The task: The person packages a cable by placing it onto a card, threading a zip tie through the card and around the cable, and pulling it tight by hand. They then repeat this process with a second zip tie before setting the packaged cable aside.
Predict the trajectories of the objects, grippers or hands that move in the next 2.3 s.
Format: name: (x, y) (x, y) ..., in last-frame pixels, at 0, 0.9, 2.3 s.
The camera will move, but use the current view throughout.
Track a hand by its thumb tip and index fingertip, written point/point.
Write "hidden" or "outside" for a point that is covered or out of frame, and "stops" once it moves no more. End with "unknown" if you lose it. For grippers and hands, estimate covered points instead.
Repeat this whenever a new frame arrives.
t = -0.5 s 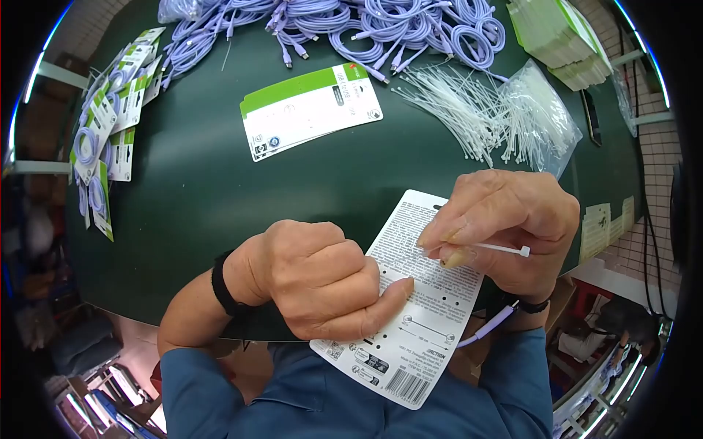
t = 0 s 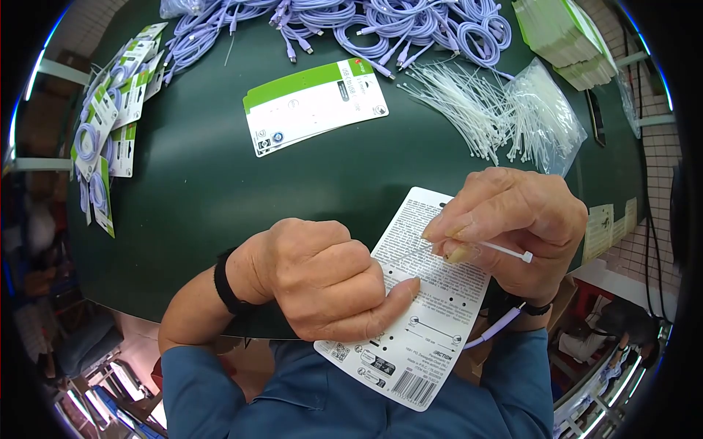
green and white packaging card: (409, 302) (410, 304) (388, 100)
coiled purple cable: (494, 327) (496, 322) (375, 96)
white zip tie: (481, 244) (436, 273) (378, 173)
left hand: (376, 289)/(401, 276) (377, 283)/(399, 272) (366, 109)/(350, 86)
right hand: (440, 247)/(450, 236) (418, 277)/(423, 265) (394, 171)/(392, 160)

